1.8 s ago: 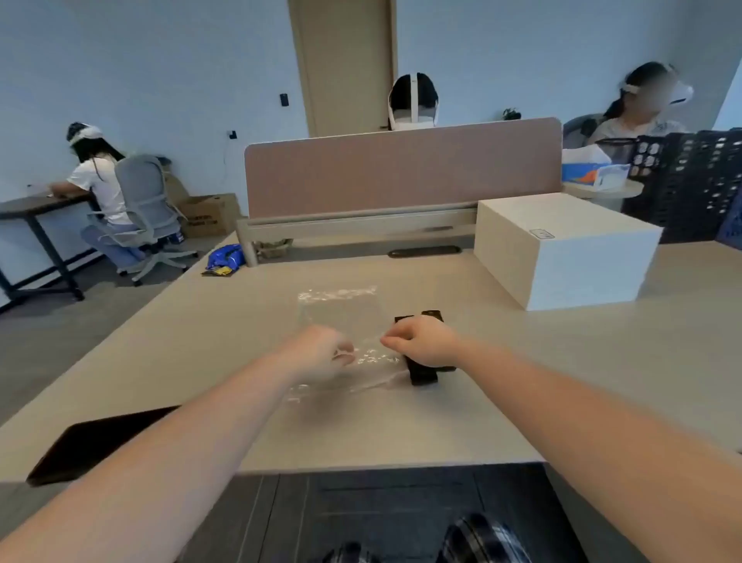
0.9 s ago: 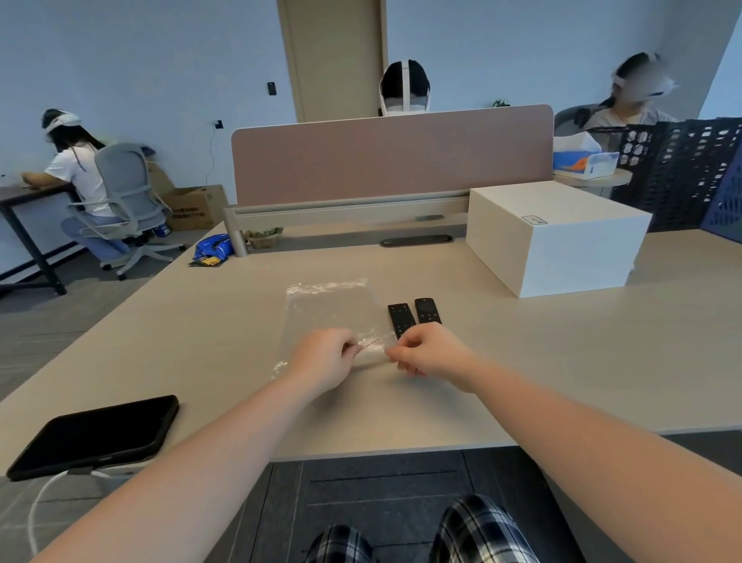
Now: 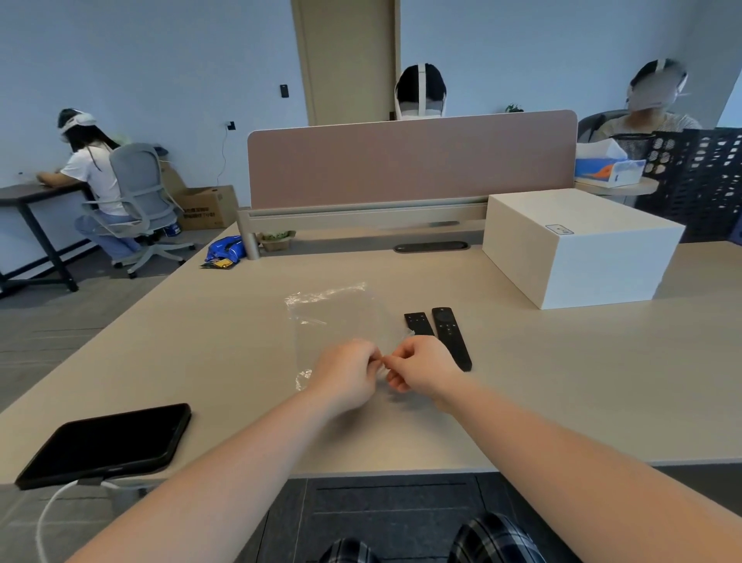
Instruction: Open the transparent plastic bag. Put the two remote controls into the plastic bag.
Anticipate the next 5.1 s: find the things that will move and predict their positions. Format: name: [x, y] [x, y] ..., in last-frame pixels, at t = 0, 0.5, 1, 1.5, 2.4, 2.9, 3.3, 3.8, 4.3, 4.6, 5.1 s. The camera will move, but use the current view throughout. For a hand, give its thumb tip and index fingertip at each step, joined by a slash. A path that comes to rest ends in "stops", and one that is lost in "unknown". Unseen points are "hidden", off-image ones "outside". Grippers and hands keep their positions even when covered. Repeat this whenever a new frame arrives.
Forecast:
transparent plastic zip bag: [342, 335] [349, 330] [348, 330] [356, 324] [357, 319] [360, 311] [349, 303] [355, 312] stops
black remote control: [424, 340] [424, 340] [424, 340] [424, 340] [427, 315] [385, 304] [385, 329] [355, 325] [335, 317] [329, 309] [329, 308]
left hand: [377, 357]/[378, 361] [362, 342]/[366, 336] [361, 339]/[356, 320] [318, 328]/[331, 315] [331, 338]/[328, 332] [328, 317]/[323, 329] [333, 315]/[334, 323] [345, 322]/[345, 327] [342, 331]/[341, 337] stops
right hand: [387, 358]/[390, 369] [408, 356]/[409, 361] [419, 357]/[413, 359] [429, 346]/[432, 356] [439, 332]/[448, 313] [410, 321]/[404, 305] [401, 341]/[397, 330] [372, 343]/[372, 334] [354, 344]/[363, 349] [357, 338]/[353, 340] [432, 320]/[435, 308]

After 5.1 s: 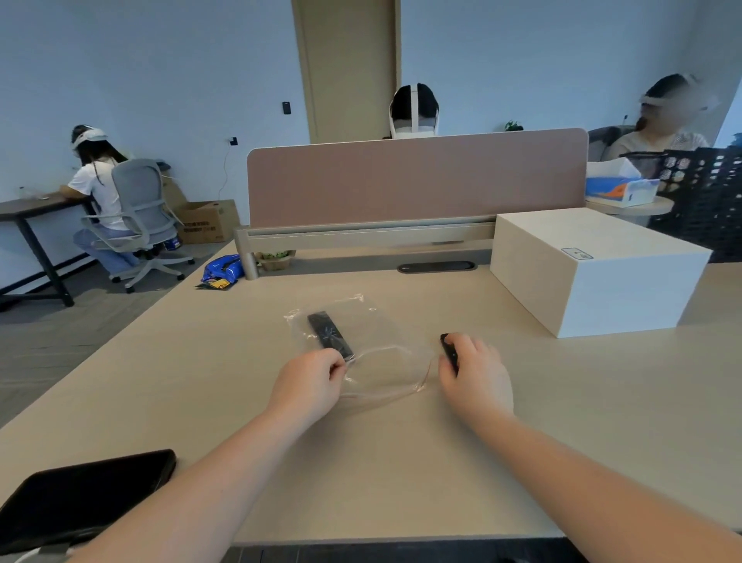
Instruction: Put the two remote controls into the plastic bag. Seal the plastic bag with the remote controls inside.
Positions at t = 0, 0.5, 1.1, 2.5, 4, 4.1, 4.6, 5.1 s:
black remote control: [459, 364] [461, 346] [417, 393] [364, 338] [361, 332] stops
left hand: [341, 364]/[343, 371] [340, 366]/[347, 368] [337, 358]/[345, 363] [324, 366]/[333, 367] [322, 387]/[321, 390] [322, 385]/[321, 390] [319, 389]/[323, 396] [318, 398]/[319, 405]
right hand: [444, 353]/[446, 339] [468, 360]/[466, 345] [424, 405]/[423, 389] [388, 373]/[381, 374] [348, 405]/[349, 397] [343, 399]/[349, 400] [334, 387]/[342, 403] [350, 394]/[349, 405]

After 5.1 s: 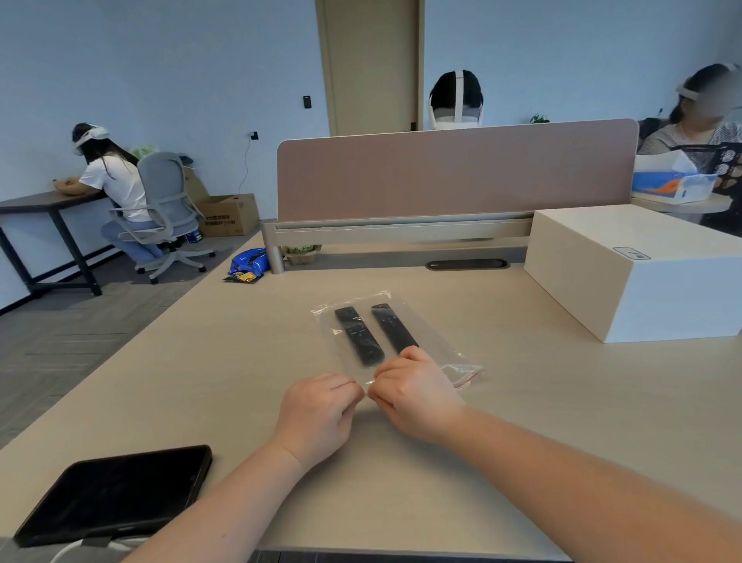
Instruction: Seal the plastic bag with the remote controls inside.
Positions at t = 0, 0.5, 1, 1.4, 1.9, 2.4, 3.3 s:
transparent plastic zip bag: [388, 341] [388, 343] [396, 346] [398, 354] [405, 342] [475, 315] [511, 307]
black remote control: [359, 335] [359, 335] [359, 335] [359, 335] [378, 327] [456, 298] [502, 285]
black remote control: [395, 330] [395, 330] [395, 330] [395, 330] [410, 325] [486, 297] [528, 286]
left hand: [354, 399]/[355, 405] [357, 395]/[354, 406] [356, 396]/[349, 409] [368, 382]/[360, 386] [392, 355]/[379, 337] [464, 324]/[452, 303] [485, 318]/[469, 299]
right hand: [386, 396]/[386, 407] [455, 379]/[452, 386] [531, 388]/[521, 391] [497, 353]/[479, 345] [471, 347]/[461, 321] [551, 320]/[533, 303] [574, 319]/[560, 311]

